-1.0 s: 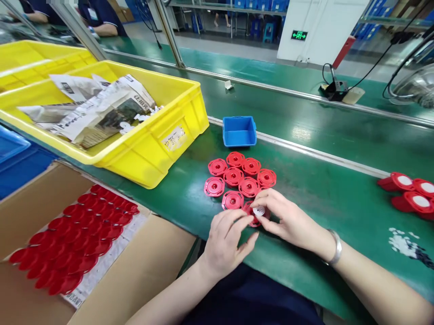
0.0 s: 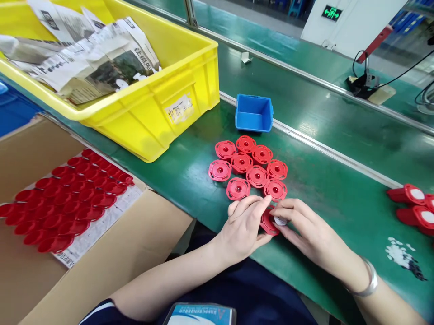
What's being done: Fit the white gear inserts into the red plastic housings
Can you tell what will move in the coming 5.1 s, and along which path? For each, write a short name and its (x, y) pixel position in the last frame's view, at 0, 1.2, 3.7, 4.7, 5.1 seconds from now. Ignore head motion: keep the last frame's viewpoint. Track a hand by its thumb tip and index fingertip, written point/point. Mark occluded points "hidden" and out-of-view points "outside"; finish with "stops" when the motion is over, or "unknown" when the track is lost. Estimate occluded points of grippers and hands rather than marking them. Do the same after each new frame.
red plastic housing: (271, 221) (280, 232) hidden hidden hidden
white gear insert: (280, 219) (288, 226) hidden hidden hidden
handful of white gear inserts: hidden hidden outside (281, 239) (273, 234)
white gear insert: hidden hidden hidden (298, 232) (291, 226)
left hand: (272, 229)/(270, 198) (285, 235)/(293, 208) outside (287, 226)/(297, 212) (280, 222)/(292, 210)
right hand: (281, 227)/(272, 215) (279, 258)/(276, 230) (296, 195)/(293, 188) (299, 243)/(293, 226) (295, 235)/(291, 221)

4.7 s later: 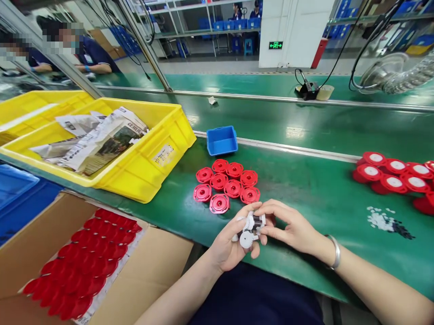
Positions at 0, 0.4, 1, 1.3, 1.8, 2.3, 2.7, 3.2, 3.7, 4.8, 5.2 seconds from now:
red plastic housing: (250, 195) (250, 195) (250, 195) (250, 195) (250, 195) (250, 195) (250, 195) (256, 202) (255, 210) hidden hidden
handful of white gear inserts: (248, 231) (246, 230) (242, 229) (242, 230) (239, 231) (240, 229) (244, 232) (253, 231) (252, 233) (251, 223) (245, 225)
white gear insert: (260, 221) (258, 219) (257, 220) (255, 217) (254, 202) (248, 192) (245, 194) (253, 200) (251, 207) hidden hidden
left hand: (247, 219)/(261, 206) (247, 218)/(260, 207) (247, 225)/(256, 208) (244, 223)/(253, 212) (244, 224)/(248, 219) (243, 224)/(250, 215) (252, 239)/(242, 199) (261, 235)/(251, 199) (260, 239)/(249, 199) (258, 223)/(260, 215) (249, 218)/(252, 215)
right hand: (262, 229)/(256, 217) (261, 225)/(256, 215) (259, 228)/(254, 217) (258, 224)/(251, 215) (254, 207)/(248, 203) (248, 197)/(240, 193) (256, 205)/(245, 186) (270, 204)/(262, 191) (255, 223)/(246, 206) (289, 207)/(282, 185) (251, 234)/(241, 216)

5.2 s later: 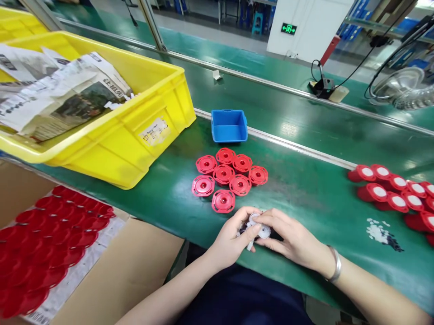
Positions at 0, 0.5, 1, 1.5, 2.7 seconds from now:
red plastic housing: (258, 175) (258, 175) (258, 175) (257, 175) (280, 205)
handful of white gear inserts: (255, 230) (251, 227) (250, 226) (250, 226) (275, 239)
white gear insert: (264, 231) (276, 201) (277, 173) (259, 171) (284, 205)
left hand: (263, 225)/(261, 218) (262, 227)/(262, 219) (262, 229)/(262, 221) (262, 230)/(261, 221) (279, 243)/(281, 235)
right hand: (261, 242)/(253, 221) (280, 197)/(272, 193) (271, 177)/(270, 172) (257, 176)/(250, 170) (296, 216)/(293, 205)

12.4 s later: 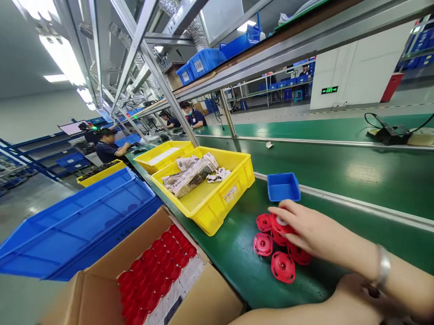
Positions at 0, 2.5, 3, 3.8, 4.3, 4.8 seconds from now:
handful of white gear inserts: hidden outside outside (348, 316) (351, 316) (345, 311)
white gear insert: hidden hidden outside (363, 280) (370, 270) (325, 225)
left hand: (431, 318)/(404, 306) outside/(418, 307) outside/(382, 304) (368, 318)/(366, 319) (377, 318)/(373, 320) (377, 321)/(370, 322)

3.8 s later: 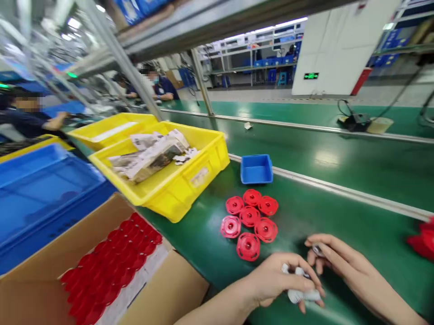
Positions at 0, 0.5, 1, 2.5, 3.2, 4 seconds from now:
red plastic housing: (268, 206) (268, 206) (268, 206) (268, 203) (309, 217) hidden
red plastic housing: (252, 198) (252, 198) (252, 198) (250, 195) (286, 205) hidden
red plastic housing: (235, 206) (235, 206) (235, 206) (232, 204) (267, 210) hidden
red plastic housing: (231, 227) (231, 227) (231, 227) hidden (263, 231) (310, 239)
red plastic housing: (248, 246) (248, 246) (248, 246) (246, 249) (284, 262) (335, 269)
handful of white gear inserts: (300, 284) (303, 284) (299, 281) (218, 239) (252, 212) (314, 220)
white gear insert: (317, 250) (324, 241) (291, 203) (266, 203) (309, 217) hidden
left hand: (318, 286)/(316, 283) (325, 284)/(320, 283) (325, 288)/(318, 285) (224, 229)/(230, 231) (257, 204)/(253, 204) (316, 204)/(312, 199)
right hand: (320, 244)/(306, 242) (329, 232)/(318, 234) (286, 208)/(283, 201) (227, 232)/(223, 208) (264, 236)/(258, 214) (321, 223)/(321, 207)

